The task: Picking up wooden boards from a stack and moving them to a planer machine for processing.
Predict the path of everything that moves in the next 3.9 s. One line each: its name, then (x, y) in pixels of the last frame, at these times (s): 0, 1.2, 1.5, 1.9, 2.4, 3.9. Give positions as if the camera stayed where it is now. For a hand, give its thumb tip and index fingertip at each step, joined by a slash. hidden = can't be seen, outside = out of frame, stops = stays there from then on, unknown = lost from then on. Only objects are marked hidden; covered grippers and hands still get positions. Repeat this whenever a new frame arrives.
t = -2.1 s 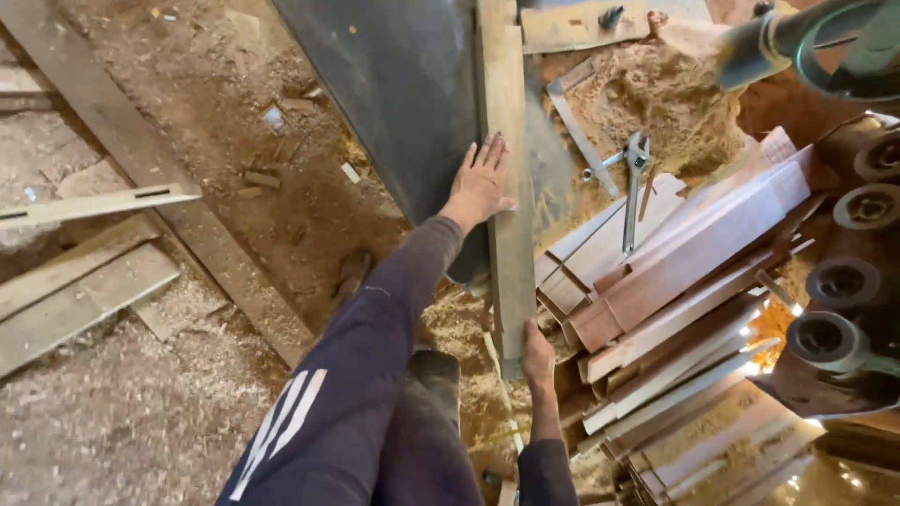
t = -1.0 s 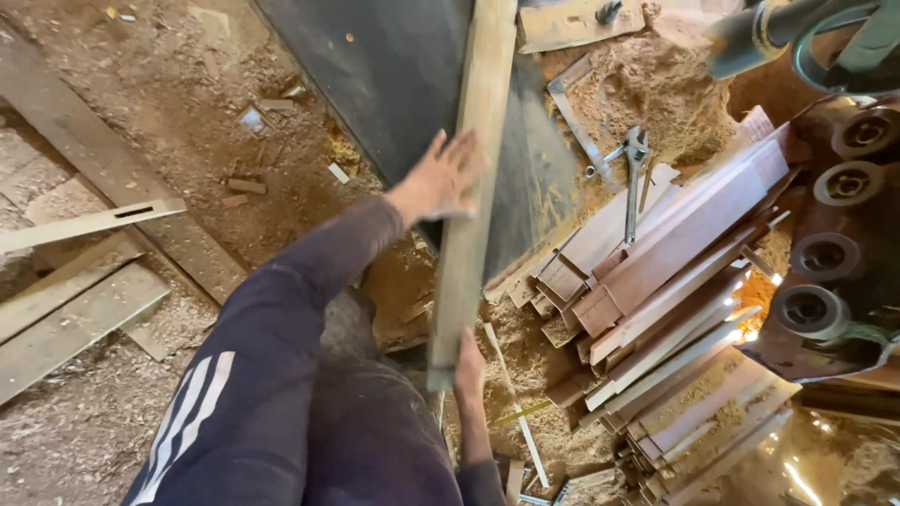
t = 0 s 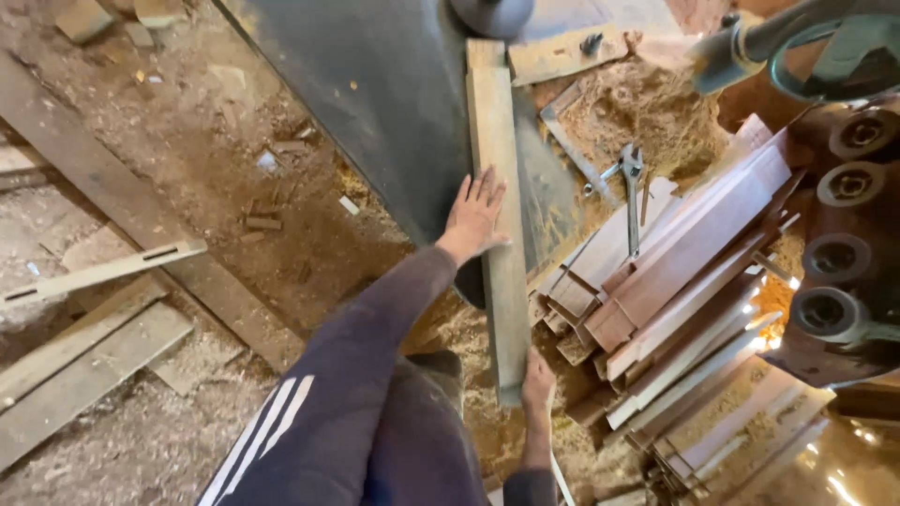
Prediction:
grey-tan wooden board with tenon ends: (499, 218) (607, 360) (610, 258) (495, 243) (505, 194) (494, 234)
left hand: (512, 238)/(504, 182) (623, 402)/(638, 363) (602, 288)/(594, 264) (508, 278)/(497, 220) (521, 224)/(506, 169) (510, 264)/(497, 198)
right hand: (532, 345)/(525, 353) (637, 454)/(603, 424) (552, 422)/(544, 421) (520, 368)/(516, 375) (542, 315)/(537, 329) (528, 383)/(519, 392)

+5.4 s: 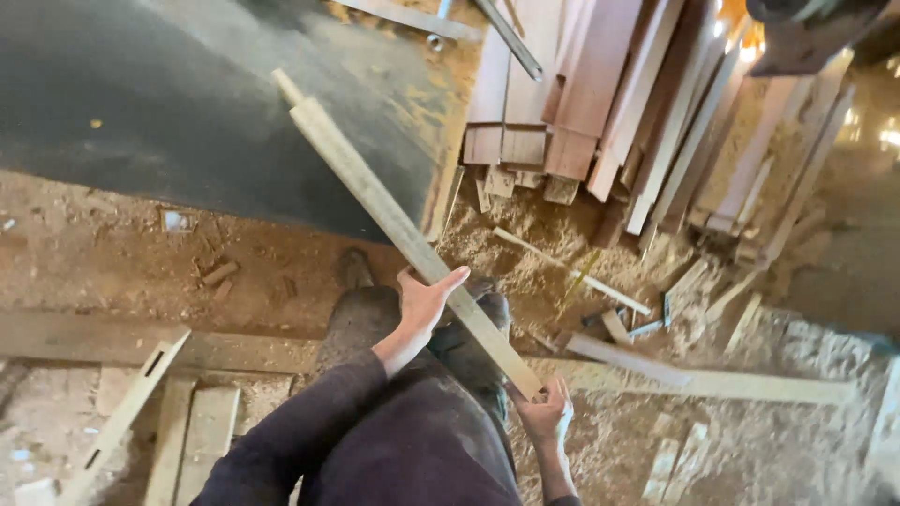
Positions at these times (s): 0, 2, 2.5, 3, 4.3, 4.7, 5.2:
reddish wooden board with tenon ends: hidden (693, 191) (732, 258) (689, 243) (393, 139) (367, 110) (358, 118)
right hand: (508, 383)/(534, 388) (687, 211)/(692, 205) unknown

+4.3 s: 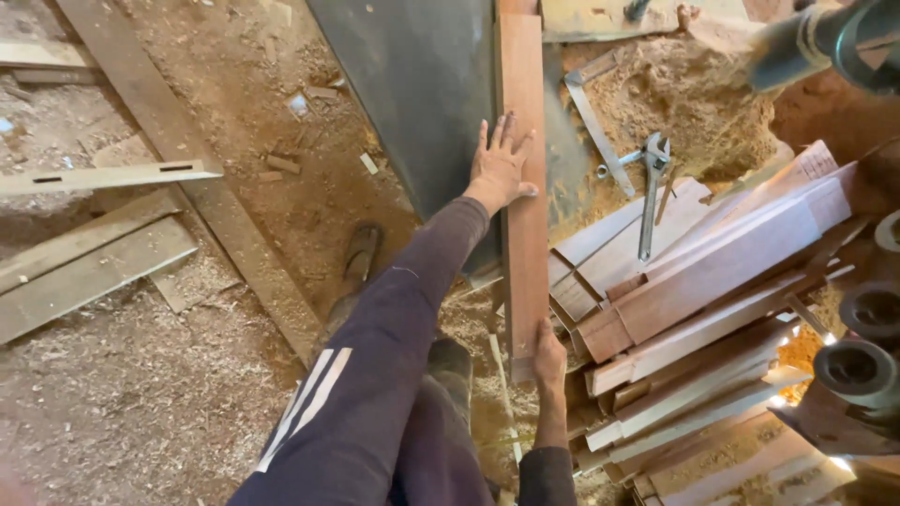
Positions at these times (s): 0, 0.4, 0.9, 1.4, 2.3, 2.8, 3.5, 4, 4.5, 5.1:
reddish wooden board with tenon ends: (526, 190) (527, 157) (518, 155) (456, 153) (498, 188) (511, 160) (457, 140) (562, 355) (473, 246) (499, 183)
left hand: (541, 190)/(534, 134) (543, 169)/(536, 112) (531, 161)/(528, 103) (463, 174)/(482, 113) (496, 221)/(502, 149) (517, 187)/(518, 118) (441, 185)/(473, 108) (559, 419)/(608, 379) (471, 231)/(453, 185) (515, 191)/(515, 127)
right hand: (541, 317)/(532, 323) (548, 296)/(540, 307) (528, 289)/(521, 303) (430, 302)/(422, 317) (495, 343)/(494, 348) (521, 308)/(520, 317) (418, 298)/(424, 300) (557, 447)/(540, 407) (462, 392)/(448, 417) (510, 308)/(500, 323)

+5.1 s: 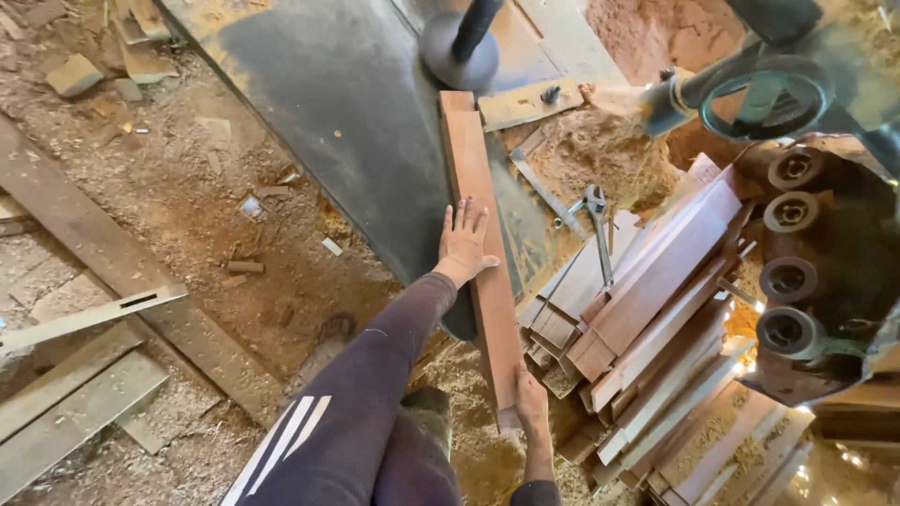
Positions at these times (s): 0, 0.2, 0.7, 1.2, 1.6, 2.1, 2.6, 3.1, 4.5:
reddish wooden board with tenon ends: (484, 256) (487, 251) (486, 242) (470, 239) (436, 235) (458, 310) (474, 272) (478, 241) (485, 381)
left hand: (500, 260)/(487, 208) (501, 254)/(488, 203) (501, 244)/(486, 192) (483, 241)/(476, 187) (452, 247)/(451, 196) (456, 364)/(469, 336) (485, 299)/(476, 238) (489, 266)/(480, 206) (511, 424)/(504, 408)
right hand: (522, 362)/(514, 376) (524, 355)/(512, 371) (524, 342)/(511, 362) (496, 345)/(480, 364) (428, 352)/(428, 363) (492, 452)/(452, 455) (505, 400)/(493, 416) (512, 364)/(499, 382) outside

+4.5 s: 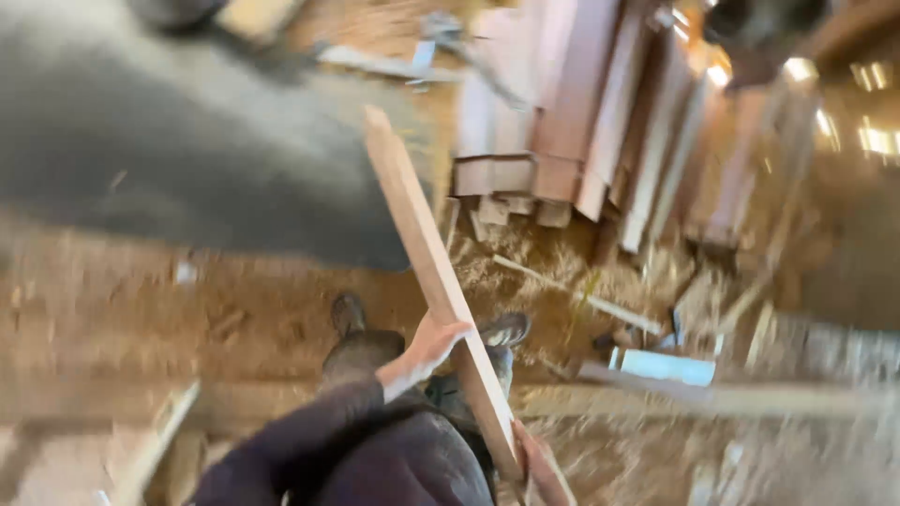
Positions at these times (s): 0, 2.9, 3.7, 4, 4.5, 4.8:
pale yellow wooden board with tenon ends: hidden (611, 294) (349, 194) (333, 179) (280, 186) (264, 212)
left hand: (472, 327)/(465, 312) (632, 316)/(607, 309) (377, 202)/(323, 167) (362, 186)/(306, 151) (313, 190)/(263, 144) (288, 235)/(245, 179)

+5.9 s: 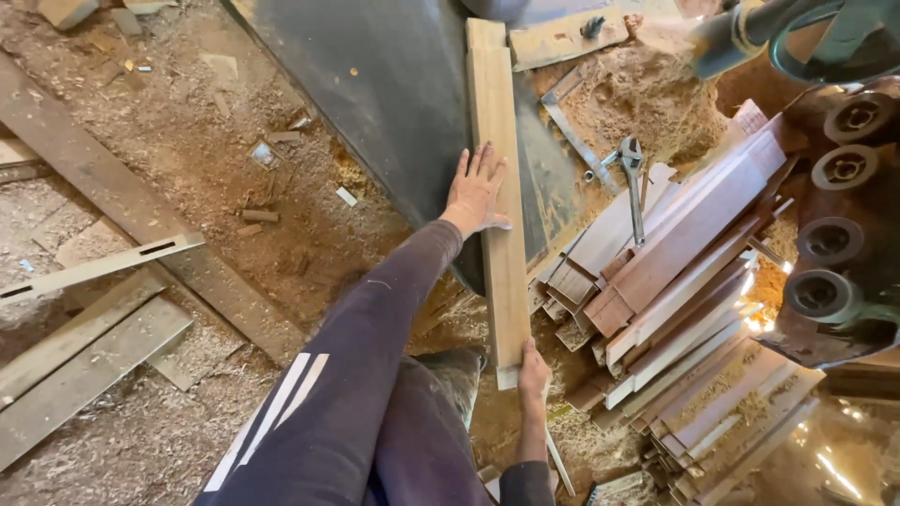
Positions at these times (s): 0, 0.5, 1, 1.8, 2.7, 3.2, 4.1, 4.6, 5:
pale yellow wooden board with tenon ends: (499, 204) (473, 177) (492, 257) (481, 261) (479, 189) (456, 191) (490, 217) (491, 184) (462, 186)
left hand: (511, 228)/(504, 161) (481, 200)/(486, 130) (464, 295)/(511, 284) (488, 279)/(465, 218) (481, 196)/(475, 142) (463, 206)/(461, 144) (497, 254)/(496, 190) (495, 220)/(496, 156) (464, 214)/(477, 143)
right hand: (526, 336)/(522, 344) (471, 310)/(464, 319) (520, 417)/(510, 417) (501, 373)/(498, 401) (481, 309)/(478, 320) (457, 321)/(450, 330) (520, 358)/(516, 372) (516, 325)/(513, 348) (472, 326)/(460, 340)

